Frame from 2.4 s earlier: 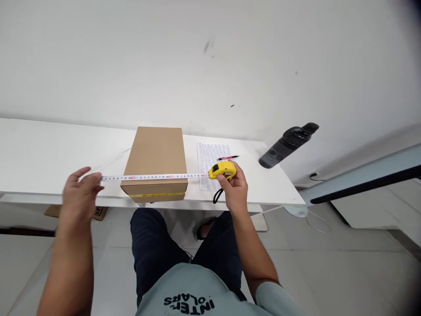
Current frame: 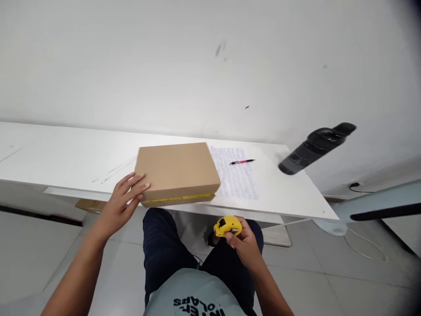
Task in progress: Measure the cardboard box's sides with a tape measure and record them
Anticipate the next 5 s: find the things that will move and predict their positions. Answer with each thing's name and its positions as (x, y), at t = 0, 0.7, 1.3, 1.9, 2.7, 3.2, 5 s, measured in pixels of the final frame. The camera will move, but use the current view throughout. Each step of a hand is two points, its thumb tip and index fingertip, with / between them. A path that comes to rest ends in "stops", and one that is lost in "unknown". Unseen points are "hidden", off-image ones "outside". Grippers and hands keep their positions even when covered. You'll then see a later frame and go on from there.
brown cardboard box with yellow tape: (176, 173) (175, 171) (175, 171) (175, 171) (174, 177) (180, 180) (156, 173)
yellow tape measure: (228, 226) (250, 182) (233, 176) (207, 238) (197, 244) (187, 231) (220, 241)
left hand: (143, 196)/(150, 184) (113, 185)/(116, 179) (136, 187)/(139, 180) (201, 265)/(195, 251) (136, 161)/(130, 154) (156, 145)/(162, 141) (214, 263)/(217, 257)
right hand: (224, 230)/(228, 221) (242, 190)/(254, 177) (229, 182)/(238, 165) (207, 251)/(211, 228) (204, 253)/(192, 228) (179, 248)/(183, 213) (229, 254)/(223, 229)

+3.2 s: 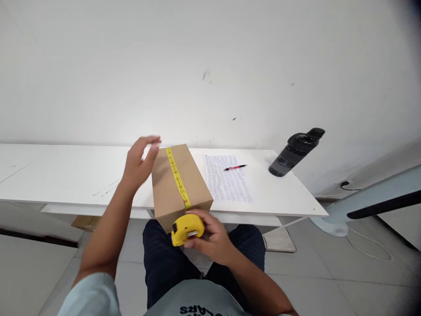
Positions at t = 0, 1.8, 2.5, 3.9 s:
brown cardboard box with yellow tape: (180, 186) (159, 182) stops
yellow tape measure: (187, 229) (219, 239) (232, 168) (238, 173)
red and black pen: (235, 168) (235, 168) (237, 164) (261, 164)
left hand: (157, 154)/(162, 151) (214, 262)/(216, 253) (238, 166)/(227, 158) (242, 176)/(240, 167)
right hand: (181, 244)/(183, 214) (227, 249)/(222, 229) (245, 163)/(240, 160) (249, 162)/(252, 170)

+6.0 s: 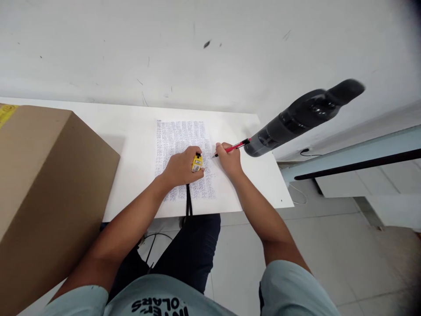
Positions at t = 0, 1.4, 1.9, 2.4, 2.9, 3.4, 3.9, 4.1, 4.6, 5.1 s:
brown cardboard box with yellow tape: (49, 195) (49, 195) (49, 195) (49, 195) (49, 195) (49, 195) outside outside outside outside
yellow tape measure: (197, 163) outside (67, 304) outside outside outside (148, 264) (159, 262) (124, 280) outside
red and black pen: (232, 148) (201, 157) stops

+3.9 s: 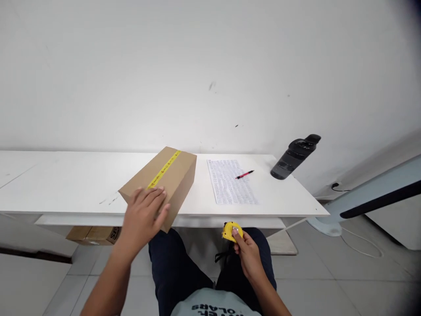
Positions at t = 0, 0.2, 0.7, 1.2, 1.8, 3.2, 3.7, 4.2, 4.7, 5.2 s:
brown cardboard box with yellow tape: (162, 183) (159, 183) (170, 184) (171, 180) (171, 180) (166, 179) (178, 186) (190, 187) (185, 188) (185, 188)
yellow tape measure: (232, 232) (240, 230) (230, 217) (194, 215) (226, 161) (199, 208) (236, 231) (203, 245) (212, 240) (232, 208)
left hand: (168, 206)/(169, 196) (149, 211)/(155, 195) (137, 199)/(147, 187) (182, 232)/(186, 223) (103, 194)/(105, 187) (134, 193)/(104, 183) (136, 188)/(137, 187) (139, 166)/(149, 162) (191, 256)/(200, 258) (216, 252)/(215, 238)
right hand: (234, 231)/(233, 234) (239, 228)/(237, 228) (234, 215)/(230, 211) (193, 218)/(189, 204) (226, 164)/(226, 152) (202, 215)/(206, 189) (247, 235)/(218, 197) (212, 255)/(195, 211) (220, 252)/(207, 224) (243, 214)/(232, 197)

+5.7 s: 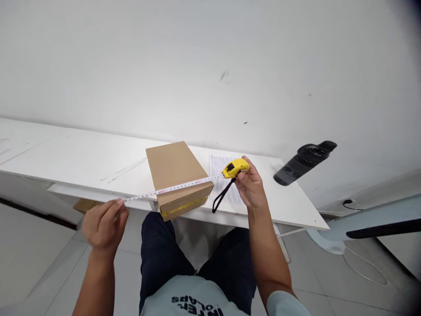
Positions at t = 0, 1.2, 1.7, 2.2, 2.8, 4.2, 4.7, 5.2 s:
yellow tape measure: (236, 169) (218, 166) (213, 165) (214, 164) (210, 163) stops
red and black pen: (247, 173) (247, 173) (247, 173) (246, 173) (269, 177) stops
left hand: (124, 207)/(123, 204) (167, 203)/(168, 191) (167, 204)/(168, 193) (170, 202)/(169, 189) (169, 197)/(166, 188) (165, 198)/(158, 192) (166, 198)/(158, 194) (166, 198)/(161, 193)
right hand: (236, 174)/(239, 159) (219, 171)/(219, 157) (219, 163)/(213, 160) (251, 171)/(248, 171) (262, 167)/(257, 174) (257, 171)/(258, 179) stops

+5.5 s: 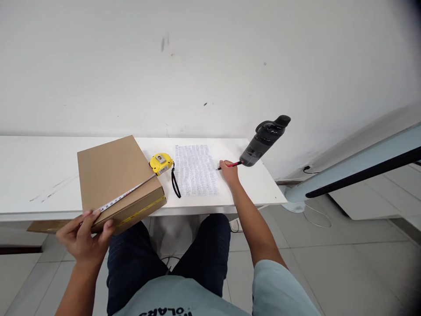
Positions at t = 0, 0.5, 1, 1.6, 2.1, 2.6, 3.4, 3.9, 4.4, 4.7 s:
yellow tape measure: (161, 163) (161, 164) (153, 173) (140, 182) (158, 179) (149, 218) (151, 264) (152, 231) (145, 222) (142, 211)
red and black pen: (230, 165) (228, 168) (218, 169) (205, 171) stops
left hand: (110, 217)/(98, 212) (109, 219)/(100, 214) (108, 228)/(99, 223) (95, 233)/(85, 233) (92, 239)/(88, 238) (90, 281)/(75, 300) (113, 225)/(119, 228) (101, 144)/(113, 147) (103, 146)/(113, 146) (112, 146)/(113, 149)
right hand: (221, 162)/(223, 169) (221, 162)/(219, 166) (191, 162)/(191, 158) (139, 194)/(145, 168) (163, 184)/(167, 163) (155, 226)/(161, 196) (143, 268)/(162, 261) (132, 240)/(139, 228) (127, 231)/(130, 211) (125, 219)/(130, 199)

